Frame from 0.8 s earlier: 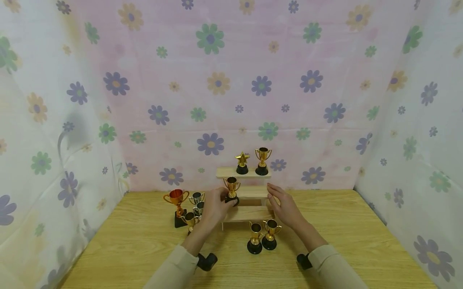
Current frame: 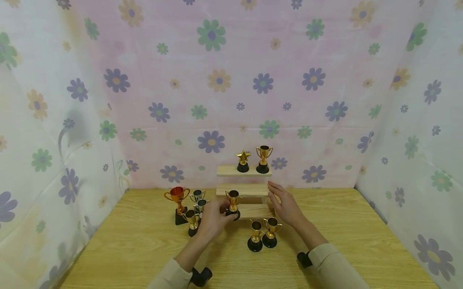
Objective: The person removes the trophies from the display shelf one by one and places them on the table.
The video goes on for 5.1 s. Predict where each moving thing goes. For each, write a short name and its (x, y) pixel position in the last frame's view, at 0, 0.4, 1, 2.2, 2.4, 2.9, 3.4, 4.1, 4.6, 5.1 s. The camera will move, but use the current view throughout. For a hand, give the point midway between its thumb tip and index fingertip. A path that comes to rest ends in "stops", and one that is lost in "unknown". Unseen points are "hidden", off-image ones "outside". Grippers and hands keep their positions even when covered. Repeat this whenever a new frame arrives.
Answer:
small gold cup trophy: (233, 203) (235, 210) (238, 220) (239, 228) stops
left hand: (231, 212) (232, 219) (235, 229) (230, 235) (225, 234) (225, 192) (229, 167) (234, 162) (238, 165) (239, 166)

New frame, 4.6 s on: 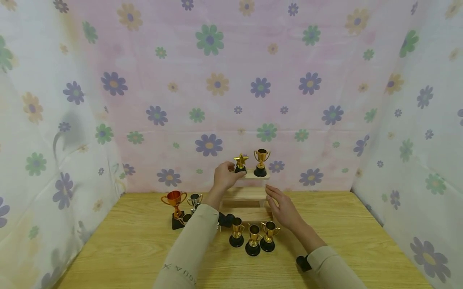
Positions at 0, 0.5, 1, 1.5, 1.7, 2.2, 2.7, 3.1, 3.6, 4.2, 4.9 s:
gold star trophy: (240, 165) (240, 164) (241, 164) (240, 165) (237, 165) (233, 167) (231, 171) (229, 179) (229, 188) (229, 190) (225, 198)
left hand: (236, 168) (237, 169) (238, 169) (237, 170) (235, 172) (232, 175) (230, 179) (228, 187) (227, 195) (226, 199) (222, 207)

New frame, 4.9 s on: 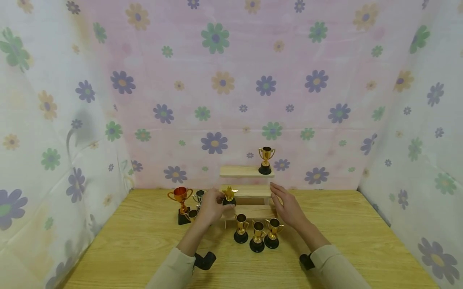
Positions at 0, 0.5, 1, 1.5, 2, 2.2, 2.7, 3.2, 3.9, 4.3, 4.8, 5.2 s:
gold star trophy: (229, 196) (225, 204) (223, 215) (225, 217) (227, 220) (227, 224) (236, 238) (243, 247) (244, 251) stops
left hand: (226, 204) (222, 210) (222, 222) (223, 225) (224, 230) (225, 233) (233, 245) (240, 256) (238, 259) (230, 243) (231, 218) (238, 189)

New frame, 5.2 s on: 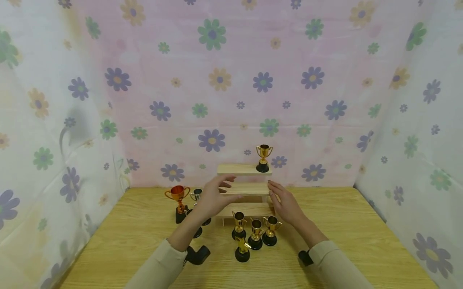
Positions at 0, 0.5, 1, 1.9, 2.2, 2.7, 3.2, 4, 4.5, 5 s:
small gold cup trophy: (263, 158) (263, 158) (263, 158) (263, 158) (263, 158) (263, 158) (257, 160) (250, 163) (244, 166) (239, 173)
left hand: (236, 186) (243, 161) (251, 158) (258, 164) (259, 166) (259, 166) (255, 168) (248, 172) (242, 175) (237, 181)

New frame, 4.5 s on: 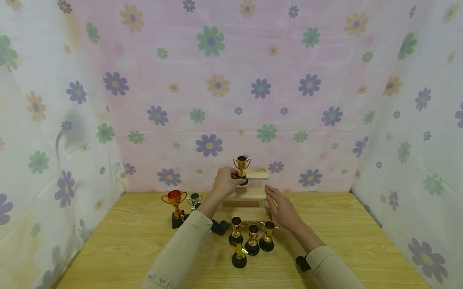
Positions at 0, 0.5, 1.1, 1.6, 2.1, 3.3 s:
small gold cup trophy: (242, 170) (236, 177) (231, 186) (229, 190) (224, 197) (221, 214)
left hand: (240, 179) (234, 185) (229, 194) (227, 198) (223, 207) (219, 224)

